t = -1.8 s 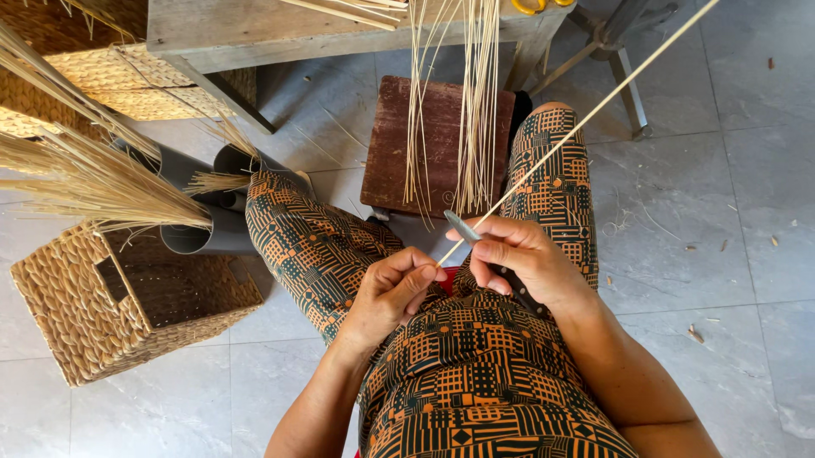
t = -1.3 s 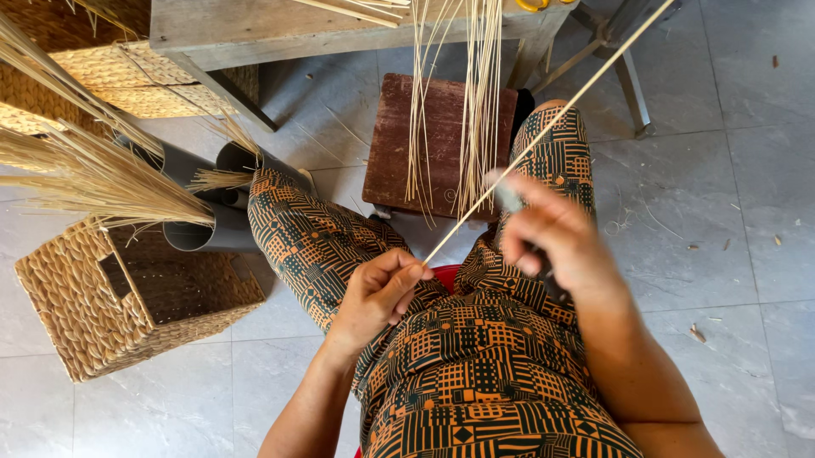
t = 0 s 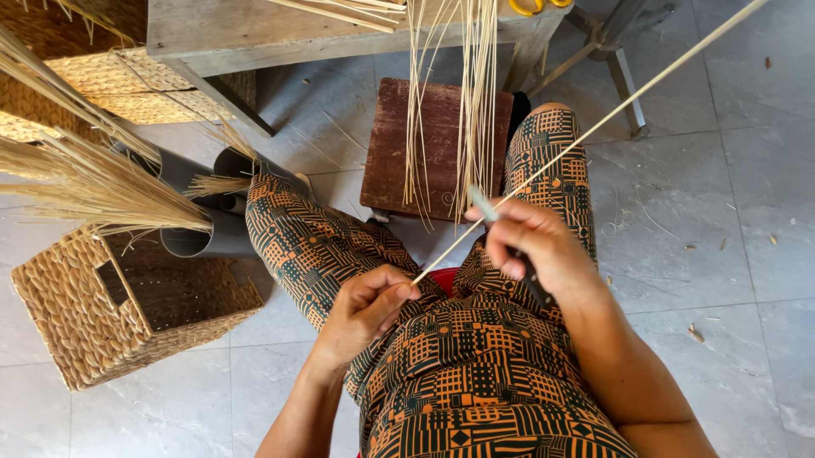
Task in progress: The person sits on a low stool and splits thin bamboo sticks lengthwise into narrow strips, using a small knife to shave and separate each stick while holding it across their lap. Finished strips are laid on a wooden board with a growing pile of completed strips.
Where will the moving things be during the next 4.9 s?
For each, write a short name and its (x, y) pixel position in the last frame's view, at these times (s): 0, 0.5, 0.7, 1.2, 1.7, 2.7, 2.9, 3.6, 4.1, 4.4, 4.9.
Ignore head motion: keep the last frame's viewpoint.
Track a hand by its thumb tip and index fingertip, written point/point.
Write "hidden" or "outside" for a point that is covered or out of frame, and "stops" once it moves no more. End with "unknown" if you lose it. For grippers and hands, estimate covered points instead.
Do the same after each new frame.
small knife with black handle: (509, 244) (603, 204) (651, 191) (588, 198) (530, 227) (504, 219) (503, 219) (509, 218) (496, 231) (537, 208) (542, 224)
thin bamboo strip: (579, 140) (535, 206) (492, 224) (423, 92) (467, 85) hidden hidden hidden hidden hidden hidden
thin bamboo strip: hidden hidden hidden hidden hidden hidden hidden (416, 87) (530, 122) (490, 196) (452, 244)
left hand: (405, 287)/(413, 298) (349, 321)/(357, 332) (328, 322)/(340, 329) (388, 238)/(393, 240) (454, 195)/(454, 193) (432, 163)/(417, 160) (432, 158)/(418, 161) (424, 155)/(425, 155) (429, 259)/(433, 254) (367, 299)/(373, 292) (419, 276)/(428, 270)
right hand: (498, 224)/(473, 216) (607, 178)/(587, 160) (668, 160)/(657, 137) (593, 166)/(574, 151) (522, 199)/(502, 189) (499, 201)/(480, 188) (497, 202)/(477, 192) (504, 201)/(491, 178) (485, 218)/(470, 189) (530, 187)/(514, 163) (538, 199)/(516, 177)

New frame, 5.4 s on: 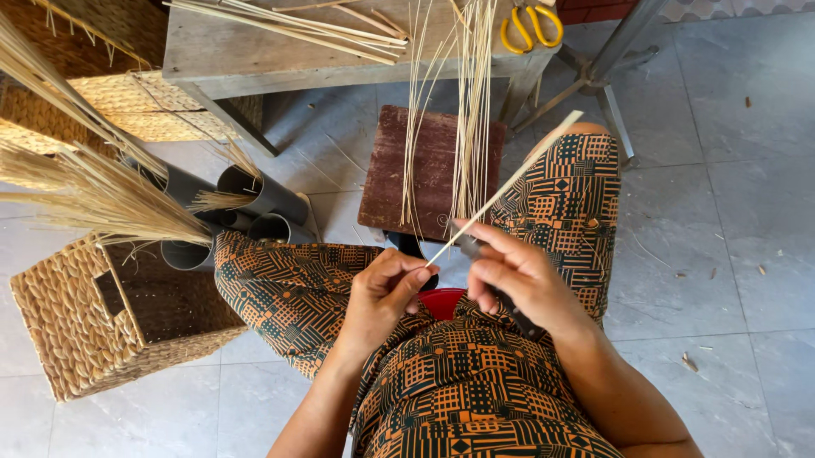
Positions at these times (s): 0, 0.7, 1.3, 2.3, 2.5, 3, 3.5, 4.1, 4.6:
small knife with black handle: (494, 282) (510, 256) (523, 262) (527, 263) (482, 277) (480, 280) (537, 251) (480, 291) (505, 277)
thin bamboo strip: (490, 204) (418, 261) (377, 255) (502, 205) (527, 206) (540, 211) (517, 224) (545, 202) (518, 223)
left hand: (427, 274)/(433, 271) (406, 276)/(411, 256) (450, 235)/(465, 219) (419, 252)/(421, 246) (434, 257)/(433, 248) (445, 269)/(446, 259) (435, 281)/(437, 278) (440, 287)/(447, 286) (427, 298)/(432, 299)
right hand: (484, 263)/(467, 226) (503, 242)/(489, 202) (515, 256)/(505, 217) (520, 248)/(509, 193) (468, 271)/(452, 230) (469, 274)/(448, 249) (534, 232)/(512, 206) (469, 284)/(448, 270) (494, 261)/(470, 254)

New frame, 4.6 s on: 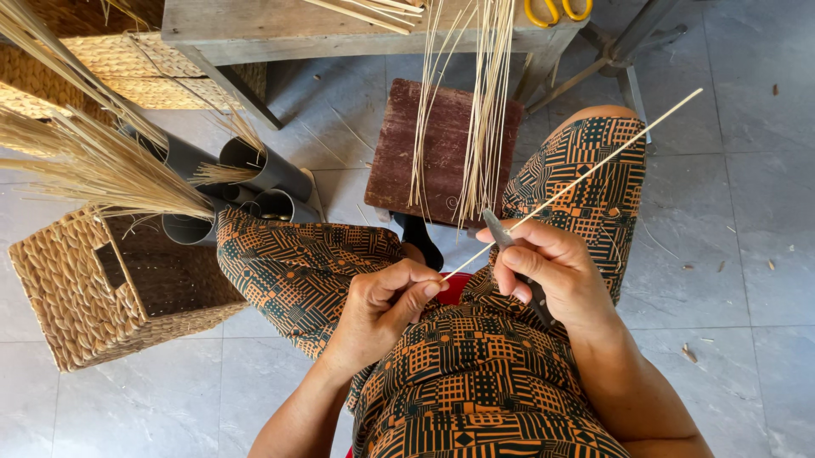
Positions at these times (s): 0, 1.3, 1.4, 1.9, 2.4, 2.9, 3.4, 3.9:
small knife with black handle: (517, 267) (640, 215) (687, 206) (495, 272) (515, 266) (659, 210) (496, 272) (501, 272)
thin bamboo strip: (535, 212) (485, 257) (460, 237) (559, 189) (529, 215) (467, 254) (545, 195) (531, 212)
left hand: (435, 286)/(441, 287) (397, 299)/(403, 299) (388, 289)/(393, 289) (454, 262)/(457, 261) (438, 280)/(444, 280) (405, 288)/(411, 289) (446, 270)/(454, 265) (437, 283)/(445, 278)
right hand: (506, 251)/(482, 242) (665, 184)/(651, 165) (712, 167)/(699, 139) (482, 267)/(460, 238) (508, 246)/(483, 238) (674, 180)/(663, 153) (482, 266)/(458, 242) (496, 258)/(475, 251)

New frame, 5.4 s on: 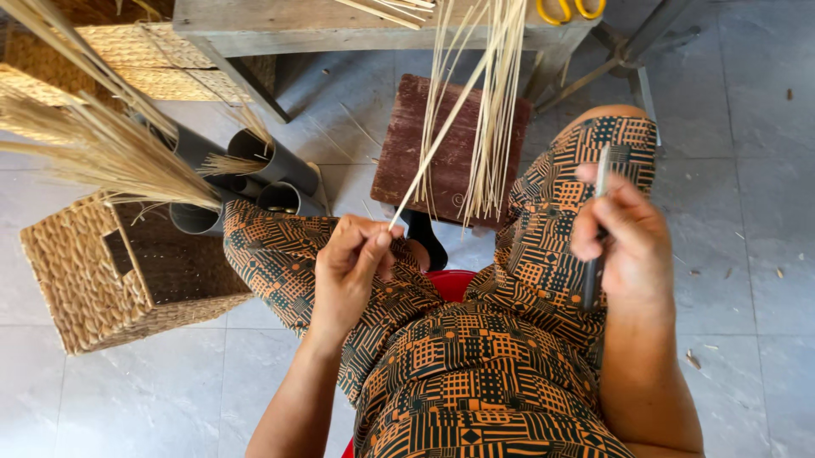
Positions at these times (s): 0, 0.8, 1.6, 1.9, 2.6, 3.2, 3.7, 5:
small knife with black handle: (596, 226) (527, 256) (492, 270) (492, 274) (506, 271) (550, 252) (604, 231) (513, 270)
thin bamboo strip: (441, 135) (458, 226) (525, 203) (517, 218) (497, 243) (468, 261) (455, 277) (462, 264)
left hand: (385, 234)/(396, 231) (450, 260)/(460, 254) (452, 257)/(455, 249) (448, 267)/(450, 262) (434, 279)/(434, 277) (435, 285)/(439, 283) (421, 293)/(423, 290) (447, 278)/(449, 276)
right hand: (606, 204)/(588, 175) (519, 233)/(501, 200) (478, 262)/(457, 238) (484, 264)/(461, 252) (503, 259)/(480, 235) (542, 229)/(518, 219) (619, 204)/(601, 184) (505, 254)/(485, 248)

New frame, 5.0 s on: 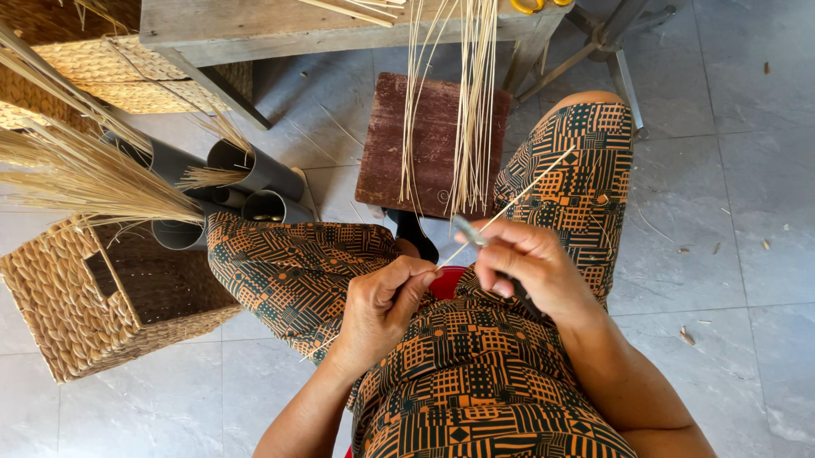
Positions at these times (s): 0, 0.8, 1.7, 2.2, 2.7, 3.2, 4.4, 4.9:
small knife with black handle: (497, 263) (570, 229) (499, 263) (591, 205) (519, 249) (481, 265) (477, 259) (488, 259)
thin bamboo strip: (446, 261) (435, 276) (445, 261) (411, 266) (358, 126) (392, 192) (573, 154) (588, 142)
left hand: (431, 275)/(433, 274) (420, 286)/(422, 284) (433, 274)/(435, 272) (403, 276)/(409, 275) (356, 185)/(357, 170) (394, 195)/(398, 190) (437, 254)/(438, 241) (428, 270)/(430, 260)
right hand: (487, 247)/(468, 243) (576, 199)/(559, 183) (488, 245)/(464, 240) (594, 177)/(579, 155) (513, 229)/(486, 215) (475, 245)/(454, 194) (464, 251)/(444, 232) (482, 244)/(460, 235)

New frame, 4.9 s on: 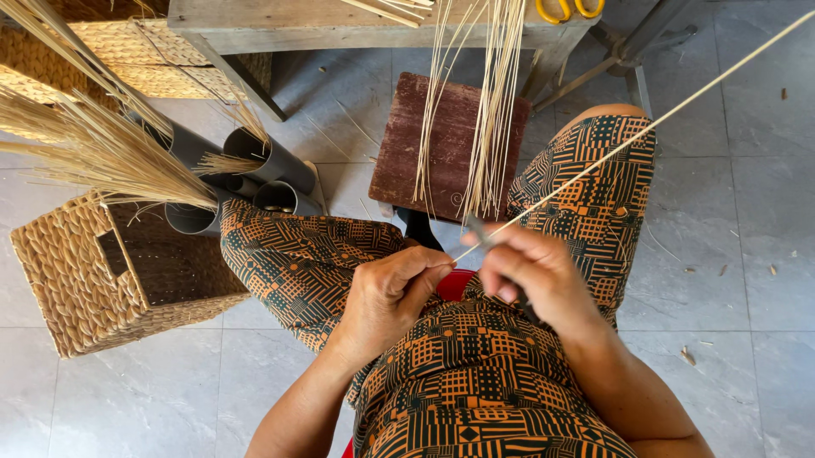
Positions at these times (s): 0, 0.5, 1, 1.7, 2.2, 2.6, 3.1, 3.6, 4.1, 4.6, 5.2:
small knife with black handle: (502, 265) (491, 272) (495, 271) (565, 237) (680, 201) (511, 272) (493, 276) (529, 255) (530, 253) (589, 209) (529, 189)
thin bamboo strip: (611, 155) (614, 157) (604, 163) (539, 211) (470, 221) (519, 144) (581, 151) (554, 184) (466, 261) (412, 238) (460, 221)
left hand: (443, 271)/(446, 261) (433, 281)/(433, 275) (437, 282)/(440, 277) (400, 298)/(403, 291) (372, 297)/(376, 296) (420, 273)/(425, 274) (439, 285)/(439, 283) (427, 302)/(429, 303) (428, 299)/(431, 303) (401, 270)/(410, 265) (431, 261)/(435, 250)
right hand: (497, 249)/(475, 239) (479, 265)/(457, 252) (487, 260)/(462, 254) (558, 215)/(535, 203) (701, 170)/(688, 152) (501, 253)/(476, 220) (479, 265)/(455, 257) (520, 236)/(494, 227) (519, 235)/(493, 230) (600, 180)/(582, 157) (514, 166)/(506, 161)

